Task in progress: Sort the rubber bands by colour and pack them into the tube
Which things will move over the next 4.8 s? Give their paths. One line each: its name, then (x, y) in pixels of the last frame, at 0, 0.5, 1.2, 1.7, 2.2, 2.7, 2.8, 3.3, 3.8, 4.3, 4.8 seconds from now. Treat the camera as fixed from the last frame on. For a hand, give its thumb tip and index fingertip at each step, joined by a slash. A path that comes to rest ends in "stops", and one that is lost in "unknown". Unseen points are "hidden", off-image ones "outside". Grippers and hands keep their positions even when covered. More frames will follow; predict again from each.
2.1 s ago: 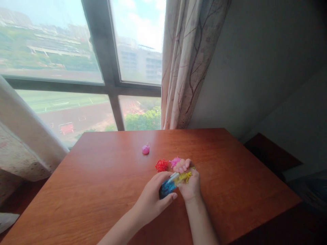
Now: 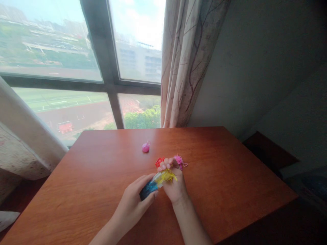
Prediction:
right hand: (167, 167)/(171, 167) (170, 168)/(173, 173) (168, 167)/(171, 168) (174, 165)/(173, 171) (170, 168)/(170, 158) (172, 166)/(171, 162) (175, 161)/(172, 161) (180, 158)/(177, 155) (171, 171)/(172, 160) (173, 163)/(173, 162) (186, 157)/(185, 156)

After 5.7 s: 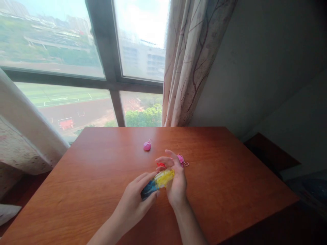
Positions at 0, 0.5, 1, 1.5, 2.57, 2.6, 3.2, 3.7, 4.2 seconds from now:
clear plastic tube: (156, 184) (153, 182) (146, 172) (149, 180) (135, 166) (135, 166) (145, 174) (149, 179) (150, 181)
bunch of yellow rubber bands: (165, 178) (160, 177) (152, 166) (152, 178) (136, 164) (136, 164) (146, 173) (152, 178) (150, 181)
single yellow rubber band: hidden (163, 186) (163, 186) (163, 186) (137, 192) (137, 192) (162, 163) (158, 171) hidden
left hand: (156, 189)/(162, 174) (157, 187)/(160, 173) (150, 180)/(150, 166) (152, 188)/(151, 171) (140, 173)/(138, 162) (140, 173)/(138, 162) (148, 181)/(147, 168) (152, 186)/(152, 172) (148, 188)/(153, 174)
right hand: (175, 161)/(166, 153) (169, 168)/(163, 151) (162, 178)/(158, 156) (164, 168)/(152, 175) (143, 195)/(136, 194) (142, 197)/(135, 195) (164, 166)/(163, 165) (165, 174)/(157, 175) (168, 194)/(155, 187)

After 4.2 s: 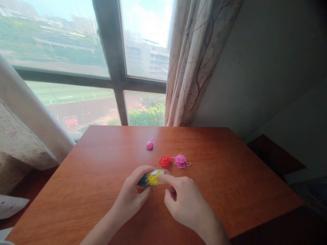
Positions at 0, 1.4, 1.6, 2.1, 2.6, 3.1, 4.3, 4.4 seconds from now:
clear plastic tube: (153, 178) (155, 182) (155, 181) (153, 178) (154, 180) (145, 167) (146, 170) (146, 171)
bunch of yellow rubber bands: (153, 179) (154, 183) (154, 182) (152, 179) (154, 181) (145, 170) stops
left hand: (151, 185)/(155, 172) (153, 189)/(159, 175) (153, 188)/(157, 174) (153, 187)/(156, 172) (155, 188)/(157, 173) (151, 176)/(148, 163) (150, 178)/(149, 164) (151, 179)/(149, 164)
right hand: (171, 192)/(158, 185) (166, 195)/(163, 199) (165, 192)/(161, 192) (171, 182)/(164, 183) (170, 180)/(165, 184) (181, 168)/(176, 166) (159, 158)/(165, 156) (158, 157)/(163, 155)

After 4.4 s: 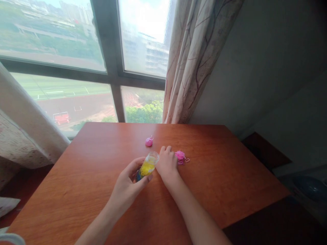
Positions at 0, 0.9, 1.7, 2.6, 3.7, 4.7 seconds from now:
clear plastic tube: (148, 167) (146, 167) (154, 174) (156, 176) (158, 177) (158, 178)
bunch of yellow rubber bands: (147, 168) (146, 168) (153, 174) (155, 176) (157, 177) (158, 179)
bunch of red rubber bands: hidden (167, 154) (176, 161) (177, 161) (181, 161) (177, 161)
left hand: (153, 175)/(150, 161) (151, 174)/(148, 160) (154, 182)/(157, 169) (157, 184)/(161, 171) (159, 185)/(163, 174) (159, 186)/(163, 174)
right hand: (157, 153)/(163, 152) (164, 148)/(164, 155) (176, 149)/(175, 156) (176, 151)/(176, 158) (180, 150)/(180, 157) (182, 146)/(178, 152)

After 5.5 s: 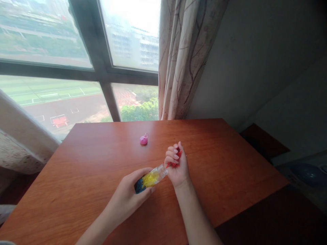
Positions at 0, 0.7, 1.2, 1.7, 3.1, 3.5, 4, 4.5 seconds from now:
bunch of red rubber bands: (176, 159) (173, 160) (169, 156) (168, 161) (162, 168) (163, 168) (164, 165) (166, 163)
left hand: (151, 187)/(156, 174) (153, 187)/(157, 173) (154, 188)/(157, 173) (155, 184)/(158, 170) (154, 181)/(156, 169) stops
right hand: (179, 142)/(178, 149) (174, 142)/(171, 152) (172, 141)/(168, 152) (174, 142)/(170, 152) (161, 160)/(163, 156) (164, 160)/(163, 160) (169, 157)/(165, 160) (179, 148)/(165, 160)

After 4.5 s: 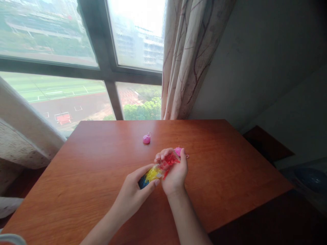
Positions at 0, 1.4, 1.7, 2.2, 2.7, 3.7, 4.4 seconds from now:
bunch of red rubber bands: (169, 162) (167, 167) (168, 165) (163, 171) (163, 167) (167, 167) (165, 170)
right hand: (182, 148)/(169, 160) (167, 158)/(168, 157) (175, 153)/(169, 151) (161, 163)/(165, 153) (168, 158)/(166, 149) (183, 144)/(182, 142) (178, 140)/(168, 144)

